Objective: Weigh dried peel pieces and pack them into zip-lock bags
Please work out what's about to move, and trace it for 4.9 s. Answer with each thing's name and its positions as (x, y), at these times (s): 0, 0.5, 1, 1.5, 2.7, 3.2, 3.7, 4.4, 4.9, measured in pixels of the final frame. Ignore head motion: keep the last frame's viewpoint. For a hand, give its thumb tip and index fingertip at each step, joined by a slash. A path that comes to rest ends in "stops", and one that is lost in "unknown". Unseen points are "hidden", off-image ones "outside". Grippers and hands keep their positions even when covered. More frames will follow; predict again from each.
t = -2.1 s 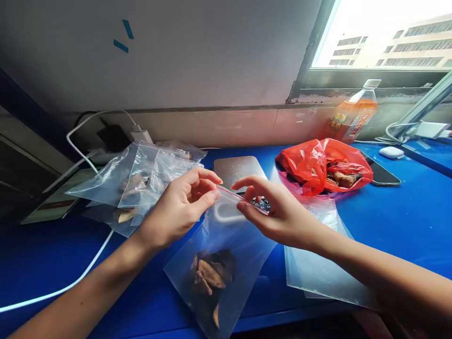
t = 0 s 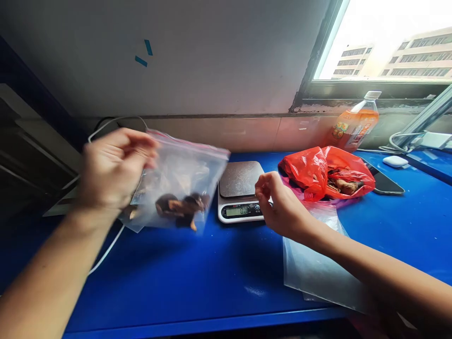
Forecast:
zip-lock bag filled with dried peel: (180, 186) (159, 173) (141, 163) (141, 160) (141, 149) (162, 156) stops
right hand: (259, 193)/(258, 190) (262, 198)/(253, 185) (259, 203)/(248, 186) (256, 204)/(242, 188) (310, 177)/(318, 181) (303, 174)/(305, 180) (300, 179)/(303, 183) (305, 175)/(305, 179) (302, 176)/(303, 180)

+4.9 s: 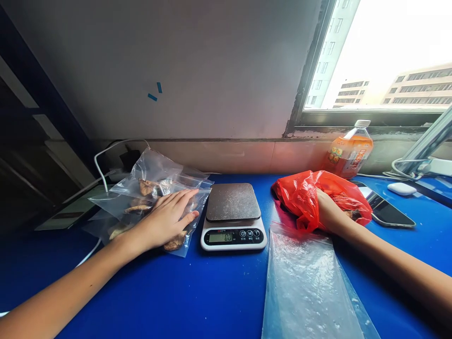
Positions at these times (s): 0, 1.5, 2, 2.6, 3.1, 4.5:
left hand: (195, 210)/(198, 192) (191, 209)/(193, 194) (191, 209)/(193, 194) (231, 243)/(239, 223) (273, 283)/(273, 254) (221, 211)/(218, 200)

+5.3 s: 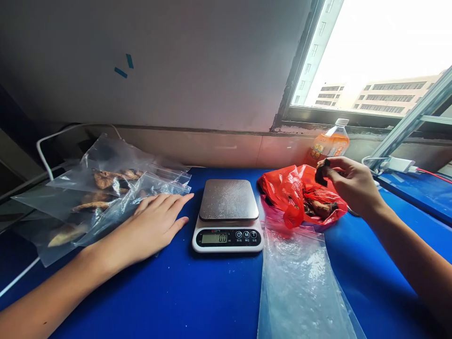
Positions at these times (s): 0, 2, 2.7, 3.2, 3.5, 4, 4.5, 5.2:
bunch of curled dried peel pieces: (322, 172) (231, 197) stops
small tan dried peel piece: hidden hidden hidden (314, 172) (285, 181) (242, 208) stops
left hand: (185, 216)/(191, 196) (188, 231)/(193, 207) (198, 240)/(197, 207) (199, 240)/(196, 207) (200, 239)/(196, 207) (200, 239)/(196, 207) (188, 222)/(189, 201) (186, 224)/(188, 213)
right hand: (321, 169)/(318, 168) (288, 202)/(291, 206) (288, 198)/(289, 201) (316, 174)/(313, 174) (303, 183)/(296, 178) (264, 205)/(259, 204) (276, 229)/(269, 234) (271, 226)/(255, 220)

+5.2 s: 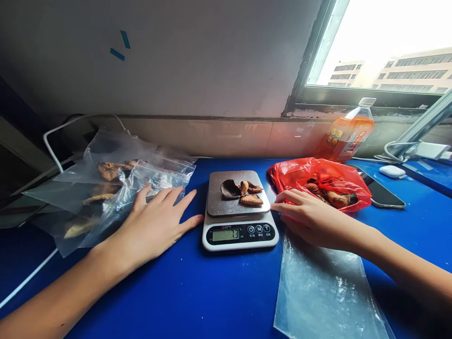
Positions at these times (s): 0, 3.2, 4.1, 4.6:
bunch of curled dried peel pieces: (239, 189) (126, 195) (150, 199) (234, 175)
left hand: (195, 215)/(196, 204) (154, 173)/(146, 178) (181, 194)/(174, 195) (250, 176)/(246, 173)
right hand: (284, 217)/(266, 212) (293, 247)/(300, 257) (272, 244)/(284, 256) (279, 247)/(287, 254)

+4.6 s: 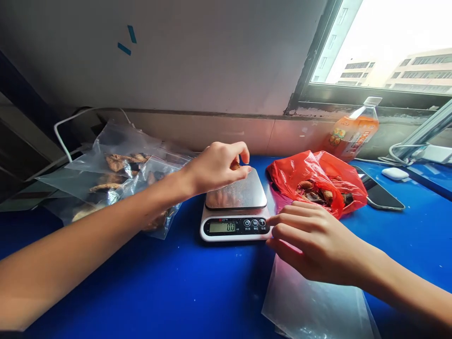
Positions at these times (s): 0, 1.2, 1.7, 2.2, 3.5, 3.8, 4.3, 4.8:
bunch of curled dried peel pieces: (232, 169) (234, 183) stops
brown dried peel piece: hidden hidden hidden hidden (246, 203) (241, 199) (238, 194) (238, 194)
left hand: (247, 171)/(244, 168) (204, 156)/(196, 169) (191, 189)/(187, 193) (192, 191)/(187, 193) (193, 193)/(189, 195) (193, 193)/(189, 194) (194, 196)/(191, 197) (194, 197)/(191, 197)
right hand: (270, 239)/(278, 247) (321, 177)/(324, 181) unknown

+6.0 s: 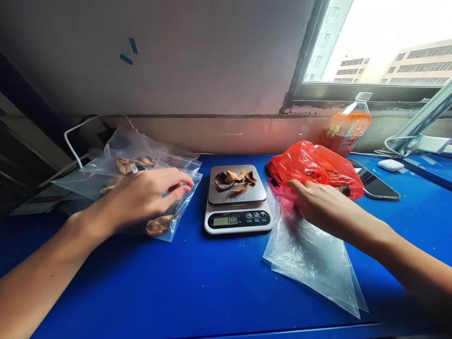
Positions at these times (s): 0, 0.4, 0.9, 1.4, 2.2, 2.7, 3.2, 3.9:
empty clear zip-lock bag: (311, 247) (314, 252) (273, 291) (264, 294) (252, 296) (251, 288) (222, 267) (204, 276)
left hand: (188, 189)/(191, 188) (193, 197)/(197, 196) (230, 244)/(251, 240) (241, 249)/(248, 253) (224, 255)/(235, 273) (228, 257)/(201, 274) (178, 197)/(171, 217) (193, 216)/(182, 225)
right hand: (306, 200)/(294, 197) (305, 199)/(290, 192) (275, 249)/(256, 245) (256, 248)/(257, 254) (266, 284)/(273, 299) (256, 253)/(252, 251) (249, 170)/(241, 164) (228, 173)/(218, 165)

